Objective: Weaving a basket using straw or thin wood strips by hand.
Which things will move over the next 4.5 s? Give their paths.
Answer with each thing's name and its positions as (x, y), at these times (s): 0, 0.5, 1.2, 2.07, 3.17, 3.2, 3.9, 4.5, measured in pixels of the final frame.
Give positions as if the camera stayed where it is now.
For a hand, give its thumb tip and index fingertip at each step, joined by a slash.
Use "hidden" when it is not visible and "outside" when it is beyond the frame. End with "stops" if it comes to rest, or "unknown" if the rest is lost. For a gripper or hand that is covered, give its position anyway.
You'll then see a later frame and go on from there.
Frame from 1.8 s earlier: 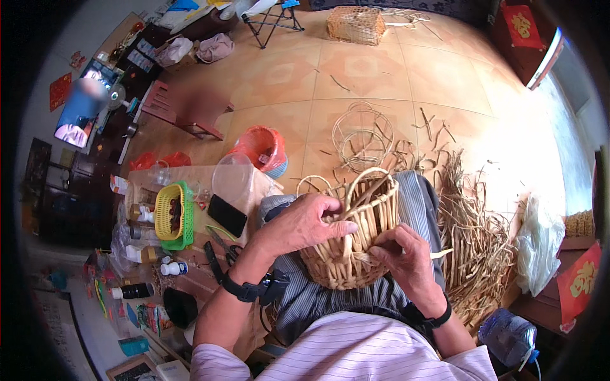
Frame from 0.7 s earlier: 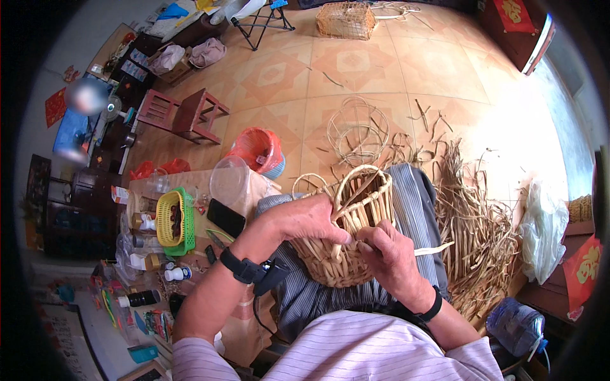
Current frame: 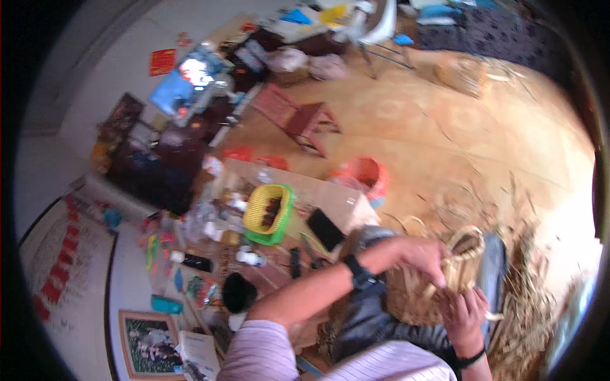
woven straw basket with handles: (434, 284) (428, 278) (431, 278) (433, 276) (436, 273) (437, 274) (462, 272) (462, 272)
shorter straw strip: hidden (449, 291) (453, 338) (446, 295) (453, 296) (454, 297) (454, 223) (366, 299)
long straw strip: (494, 316) (494, 316) (494, 316) (494, 316) (494, 316) (494, 316) (494, 316) (483, 305)
left hand: (436, 288)/(447, 280) (435, 285)/(440, 275) (432, 286)/(437, 276) (433, 291)/(438, 276) (435, 283)/(439, 269) (437, 281)/(441, 265) (460, 253)/(456, 281) (391, 315)/(388, 328)
right hand: (445, 301)/(450, 289) (455, 297)/(458, 290) outside (452, 304)/(459, 295) (468, 300)/(472, 294) (470, 298)/(475, 293) (460, 317)/(447, 321) (548, 280)/(543, 274)

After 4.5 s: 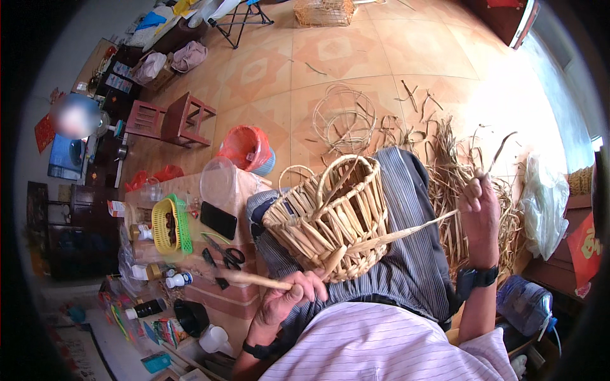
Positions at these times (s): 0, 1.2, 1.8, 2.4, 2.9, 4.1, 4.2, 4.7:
shorter straw strip: (267, 282) (319, 293) stops
long straw strip: (419, 227) (369, 248) (439, 263) (332, 212) (283, 188) (369, 151) (368, 150) hidden
left hand: (300, 289)/(312, 300) (327, 220)/(338, 216) (343, 209)/(350, 211) (285, 178)/(283, 175) (252, 162)/(250, 160) (344, 200)/(353, 205) (341, 209)/(351, 205) (334, 223)/(347, 220)
right hand: (489, 174)/(479, 171) (381, 264)/(391, 264) (365, 260)/(373, 259) (371, 247)/(373, 232) (370, 239)/(365, 227) (361, 233)/(370, 222) (361, 232)/(369, 221) (363, 238)/(362, 223)

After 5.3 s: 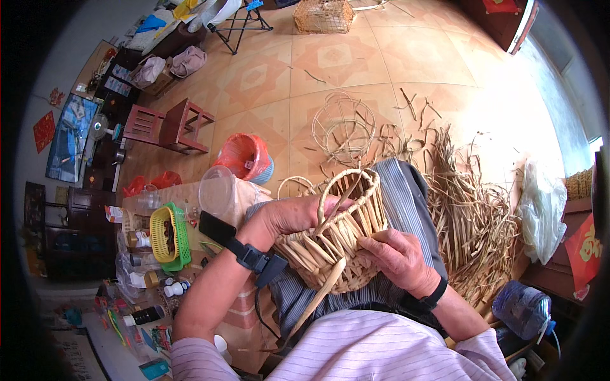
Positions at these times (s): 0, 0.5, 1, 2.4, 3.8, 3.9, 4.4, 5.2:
shorter straw strip: (316, 301) (316, 301) (316, 301) (344, 206) (412, 228) (431, 222) (420, 245) (366, 269)
long straw strip: hidden (379, 245) (403, 259) (439, 218) (407, 217) (416, 217) (356, 238) (240, 268)
left hand: (343, 242)/(362, 213) (339, 220)/(349, 214) (339, 256)/(336, 239) (326, 234)/(330, 221) (388, 219)/(384, 213) (396, 225)/(390, 216) (390, 213)/(393, 212) (300, 281)/(318, 280)
right hand: (365, 258)/(362, 240) (394, 250)/(397, 248) (432, 269)/(432, 262) (342, 200)/(343, 212) (438, 214)/(431, 220) (455, 210)/(446, 215) (466, 212)/(462, 212) (374, 288)/(383, 287)

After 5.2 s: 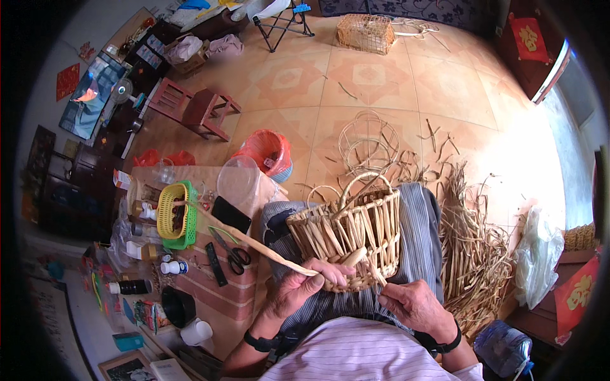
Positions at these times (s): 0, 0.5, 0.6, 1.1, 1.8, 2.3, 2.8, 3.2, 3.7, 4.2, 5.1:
shorter straw strip: (379, 278) hidden hidden hidden hidden hidden hidden hidden (376, 226) hidden hidden
long straw strip: (272, 255) (305, 331) stops
left hand: (319, 279)/(333, 282) (304, 224)/(316, 216) (324, 207)/(335, 201) (368, 219)/(371, 221) (311, 191)/(309, 190) (364, 208)/(360, 205) (355, 220)/(365, 222) (356, 216)/(365, 218) (357, 225)/(364, 223) (351, 226)/(358, 221) (367, 230)/(365, 229)
right hand: (381, 298)/(389, 298) (383, 255)/(396, 260) (380, 252)/(390, 254) (380, 245)/(391, 246) (376, 245)/(381, 244) (384, 239)/(387, 230) (374, 241)/(373, 222) (375, 241)/(376, 232) (382, 233)/(385, 228) (377, 240)/(380, 231) (387, 243)/(386, 233)

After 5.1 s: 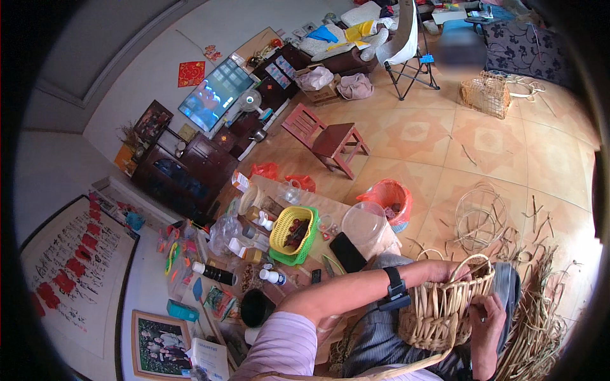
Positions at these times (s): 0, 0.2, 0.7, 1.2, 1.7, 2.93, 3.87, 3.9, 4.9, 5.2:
shorter straw strip: hidden hidden hidden hidden hidden (501, 311) hidden hidden hidden (444, 348)
left hand: (461, 297)/(459, 296) (462, 297)/(460, 297) (459, 292)/(456, 292) (468, 295)/(462, 296) (466, 290)/(462, 294) (470, 282)/(465, 291) (445, 303)/(444, 290) (446, 299)/(445, 289) (444, 295)/(442, 287) (448, 294)/(445, 285)
right hand: (473, 313)/(476, 304) (472, 315)/(476, 305) (473, 313)/(476, 307) (473, 315)/(475, 307) (474, 317)/(476, 310) (548, 309)/(550, 301) (461, 332)/(463, 323) (462, 331)/(464, 321) (457, 332)/(461, 329) (464, 338)/(471, 330)

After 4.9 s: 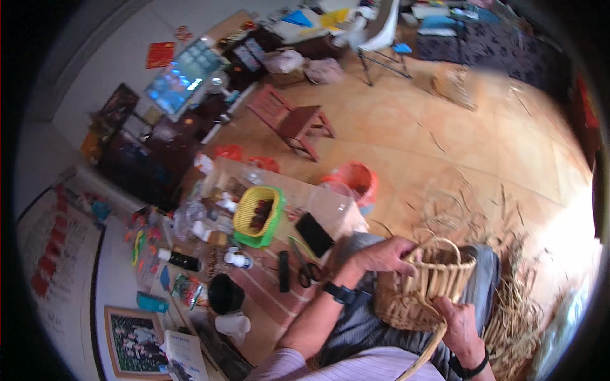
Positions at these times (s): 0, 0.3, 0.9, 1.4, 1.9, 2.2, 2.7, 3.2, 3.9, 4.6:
woven straw basket with handles: (422, 289) (418, 293) (419, 295) (417, 293) (411, 290) (413, 291) (422, 286) (425, 287) (443, 281) (443, 281)
shorter straw strip: hidden (429, 325) (422, 338) (411, 346) (411, 346) (411, 346) (411, 346) (411, 346) (489, 312) (477, 256)
long straw strip: (429, 351) (429, 351) (429, 351) (429, 351) (488, 242) (420, 342) (470, 332) (473, 338) (460, 368) (473, 331)
left hand: (417, 275)/(413, 267) (421, 273)/(417, 264) (425, 274)/(424, 257) (422, 271)/(420, 260) (421, 271)/(420, 255) (422, 272)/(422, 256) (416, 273)/(412, 265) (417, 272)/(416, 260) (449, 310)/(452, 305) (423, 271)/(426, 286)
right hand: (433, 312)/(437, 309) (440, 318)/(446, 310) (466, 320)/(467, 321) (460, 309)/(475, 285) (452, 271)/(449, 280) (430, 323)/(425, 325) (454, 315)/(452, 327) (454, 321)/(452, 330) (429, 335)/(432, 331) (448, 321)/(443, 335)

